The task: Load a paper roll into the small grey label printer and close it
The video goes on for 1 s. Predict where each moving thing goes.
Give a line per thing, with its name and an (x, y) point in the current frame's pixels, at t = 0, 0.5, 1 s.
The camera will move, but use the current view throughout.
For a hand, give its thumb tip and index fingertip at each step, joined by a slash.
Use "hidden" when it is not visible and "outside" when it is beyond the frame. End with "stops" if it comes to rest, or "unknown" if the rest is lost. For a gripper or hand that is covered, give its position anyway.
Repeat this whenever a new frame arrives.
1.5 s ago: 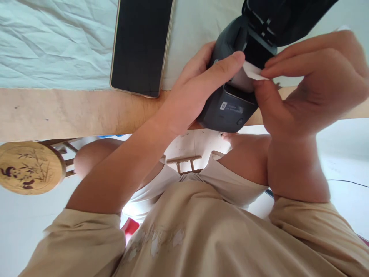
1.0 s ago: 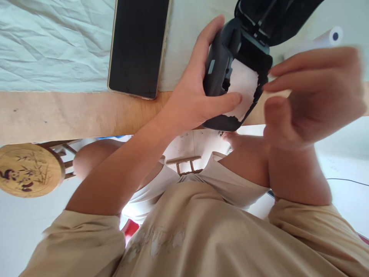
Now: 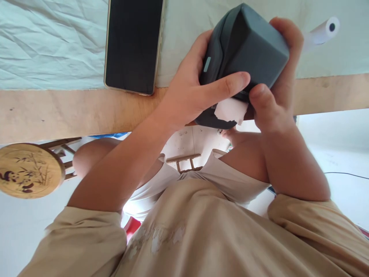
right hand: (257, 93)/(271, 26) (247, 93)/(261, 33) (248, 92)/(260, 32)

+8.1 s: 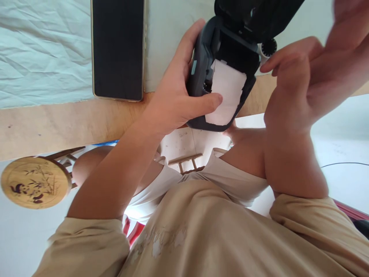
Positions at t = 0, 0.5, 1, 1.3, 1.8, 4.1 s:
thick white paper roll: (227, 87) hidden hidden hidden hidden (356, 35)
left hand: (222, 90)/(217, 21) (227, 80)/(220, 23) (216, 69)/(245, 91) (303, 50)/(258, 92) (195, 40)/(223, 21) (230, 47)/(226, 31)

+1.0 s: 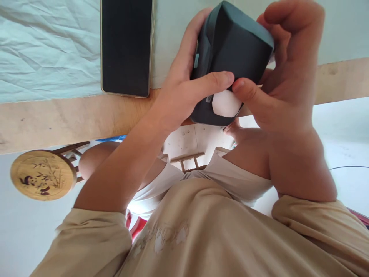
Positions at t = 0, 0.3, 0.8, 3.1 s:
small grey label printer: (229, 63) (231, 63) (230, 65) (233, 73)
left hand: (227, 63)/(253, 88) (319, 43)/(267, 89) (205, 34)/(235, 14) (241, 41)/(236, 26)
right hand: (242, 84)/(265, 16) (239, 86)/(255, 29) (247, 85)/(255, 27) outside

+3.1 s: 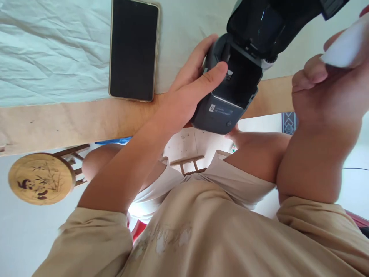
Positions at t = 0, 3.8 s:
thick white paper roll: (348, 46) (299, 50)
right hand: outside/(349, 23) (236, 90)/(243, 40)

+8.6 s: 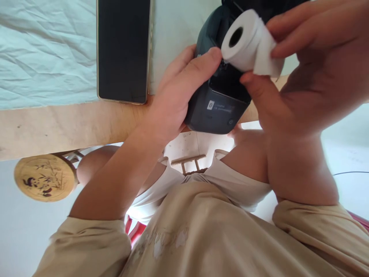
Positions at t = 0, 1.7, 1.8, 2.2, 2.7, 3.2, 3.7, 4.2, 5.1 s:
small grey label printer: (222, 77) (232, 76) (232, 72) (232, 68) (231, 76) (228, 74) (229, 70) (232, 79) (222, 83)
thick white paper roll: (249, 43) (236, 90) (235, 90) hidden hidden hidden hidden (238, 90) hidden
left hand: (222, 39)/(218, 67) (228, 98)/(221, 19) (231, 95)/(219, 12) (227, 96)/(218, 9) (238, 71)/(238, 45) (207, 37)/(229, 51) (203, 37)/(223, 43) (228, 37)/(237, 55) (225, 42)/(230, 56)

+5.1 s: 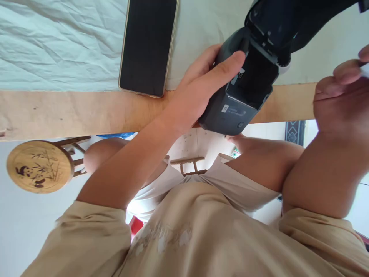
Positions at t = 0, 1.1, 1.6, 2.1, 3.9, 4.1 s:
small grey label printer: (239, 81) (245, 77) (242, 78) (240, 77) (250, 80) (249, 81)
thin paper roll with wide black core: (284, 66) (292, 61) (320, 62) hidden hidden hidden
left hand: (250, 45)/(248, 59) (252, 45)/(246, 58) (248, 46)/(242, 59) (250, 55)/(247, 52) (258, 73)/(246, 39) (269, 77)/(248, 49)

